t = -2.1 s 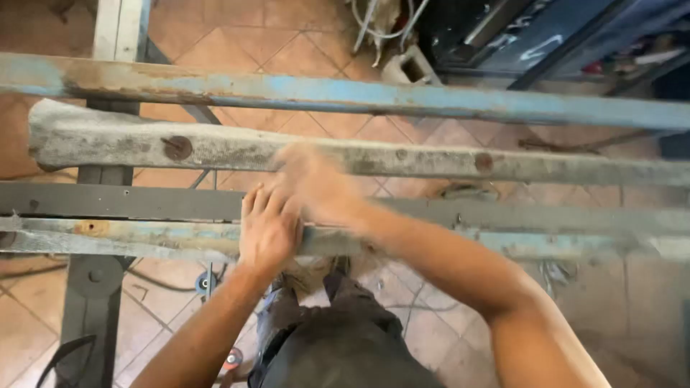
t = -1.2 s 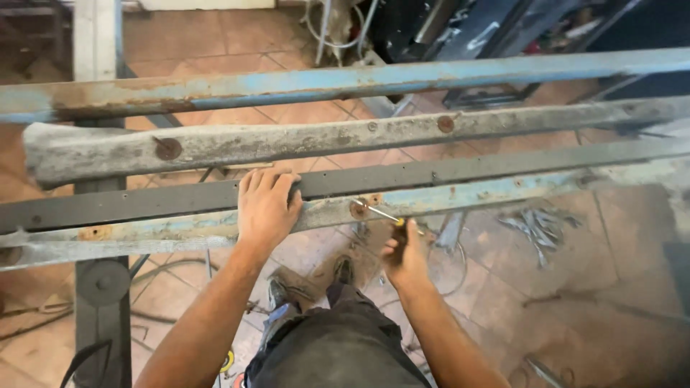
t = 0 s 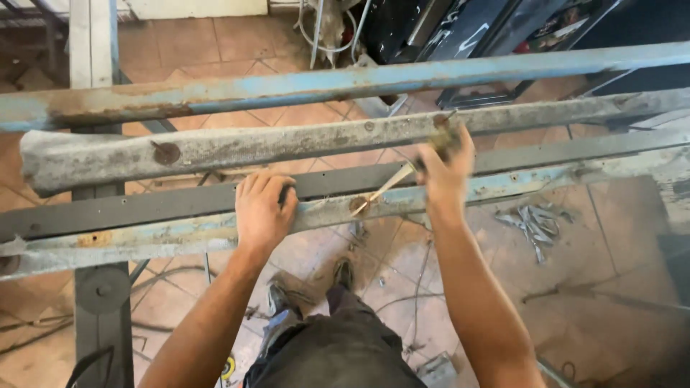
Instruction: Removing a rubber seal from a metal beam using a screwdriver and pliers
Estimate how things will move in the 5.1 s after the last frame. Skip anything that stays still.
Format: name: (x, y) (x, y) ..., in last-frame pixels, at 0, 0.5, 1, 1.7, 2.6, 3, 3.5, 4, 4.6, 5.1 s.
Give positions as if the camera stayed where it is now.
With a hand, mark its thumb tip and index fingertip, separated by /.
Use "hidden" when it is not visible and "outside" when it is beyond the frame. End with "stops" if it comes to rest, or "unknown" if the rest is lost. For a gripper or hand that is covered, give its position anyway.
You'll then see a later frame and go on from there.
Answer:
black and yellow screwdriver: (408, 169) (382, 249) (427, 174) (402, 158) (409, 177) stops
left hand: (290, 191)/(292, 185) (289, 188)/(289, 186) (347, 262)/(357, 262) (342, 212)/(359, 211) (334, 202)/(337, 221) (327, 203)/(333, 219) (331, 199)/(339, 213) (331, 198)/(339, 209) (347, 203)/(357, 212) (357, 201)/(367, 208)
right hand: (424, 145)/(460, 126) (377, 287)/(377, 292) (483, 128)/(461, 133) (389, 163)/(399, 150) (361, 209)/(372, 207) (371, 202)/(377, 204) (365, 206)/(374, 205) (370, 208)/(370, 205) (370, 213)/(374, 208) (367, 207)/(376, 198)

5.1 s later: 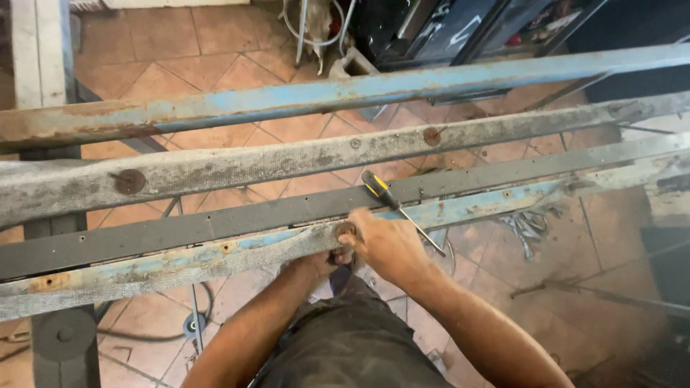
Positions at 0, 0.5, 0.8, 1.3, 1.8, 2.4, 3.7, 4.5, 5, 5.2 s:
left hand: (341, 217)/(351, 224) (341, 226)/(347, 235) (350, 239)/(354, 245) (341, 229)/(345, 230) (338, 221)/(344, 235) (338, 221)/(344, 237) (341, 225)/(342, 241) (336, 244)/(342, 243) (331, 239)/(344, 238) (331, 237)/(343, 237)
right hand: (347, 237)/(357, 226) (346, 249)/(351, 235) (350, 244)/(352, 241) (345, 246)/(366, 234) (346, 250)/(348, 245) (350, 241)/(357, 238) (340, 244)/(344, 243) (343, 249)/(346, 233) (348, 246)/(347, 225) (344, 244)/(348, 216)

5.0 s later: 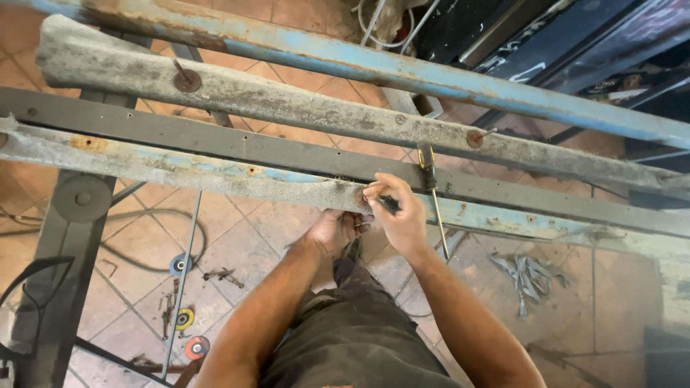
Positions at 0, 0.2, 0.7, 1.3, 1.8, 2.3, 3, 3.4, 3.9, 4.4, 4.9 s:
right hand: (371, 202)/(378, 179) (368, 199)/(381, 172) (367, 202)/(383, 168) (365, 204)/(382, 169) (373, 196)/(379, 174) (370, 196)/(377, 172) (370, 196)/(374, 181) (369, 196)/(376, 183) (369, 196)/(372, 193) (368, 197)/(374, 180) (372, 198)/(376, 176)

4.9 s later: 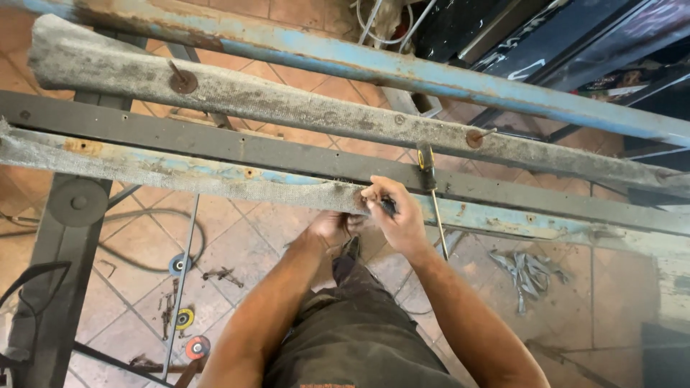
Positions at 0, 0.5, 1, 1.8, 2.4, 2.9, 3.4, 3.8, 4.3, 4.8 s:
right hand: (369, 200)/(373, 179) (369, 201)/(371, 181) (369, 200)/(371, 182) (367, 199)/(368, 189) (366, 197)/(368, 188) (366, 198)/(366, 189) (367, 197)/(367, 189) (367, 197)/(367, 189) (364, 197)/(358, 188) (352, 201)/(355, 187)

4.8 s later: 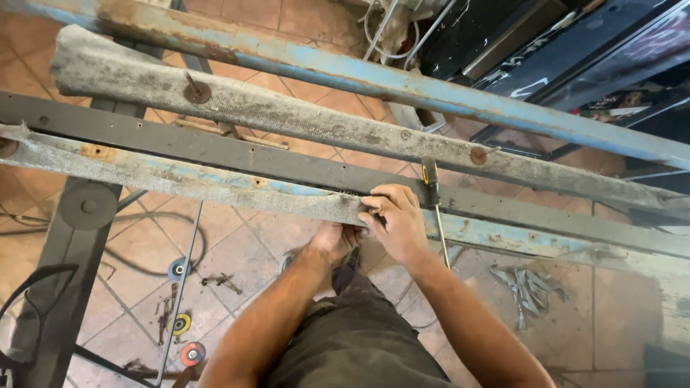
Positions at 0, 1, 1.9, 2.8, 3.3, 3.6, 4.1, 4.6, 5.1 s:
black and yellow screwdriver: (438, 209) (511, 241) (459, 264) (435, 264) (442, 259) (433, 260) (425, 255) (450, 213) (485, 229)
left hand: (357, 208)/(363, 209) (340, 218)/(353, 211) (345, 207)/(353, 206) (345, 202)/(356, 202) (343, 202)/(351, 203) (346, 201)/(354, 200) (344, 203)/(354, 201) (335, 229)/(343, 226) (353, 199)/(361, 201)
right hand: (360, 214)/(364, 200) (543, 258)/(578, 252) (479, 280)/(456, 265) (450, 288)/(436, 268) (467, 280)/(444, 264) (444, 282)/(435, 264) (433, 281)/(425, 260) (444, 226)/(449, 202) (380, 206)/(382, 141)

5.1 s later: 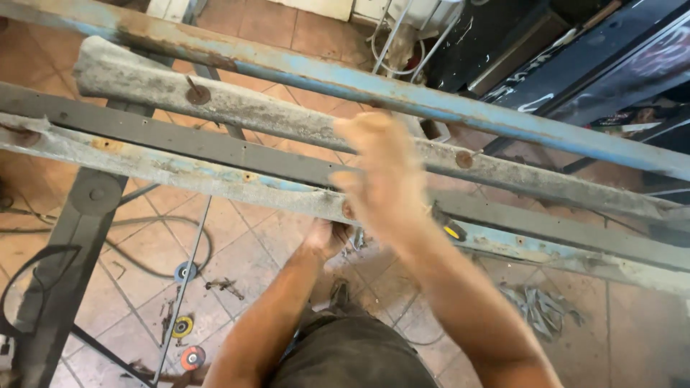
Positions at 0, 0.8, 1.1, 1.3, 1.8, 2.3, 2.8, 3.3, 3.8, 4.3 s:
left hand: (341, 197)/(349, 199) (349, 206)/(355, 211) (351, 206)/(352, 215) (349, 198)/(349, 208) (347, 203)/(357, 208) (350, 199)/(358, 207) (343, 195)/(349, 206) (343, 201)/(347, 216) (345, 223)/(348, 235) (351, 217)/(342, 212)
right hand: (332, 179)/(338, 123) (343, 205)/(350, 200) (349, 206)/(355, 210) (346, 204)/(354, 208) stops

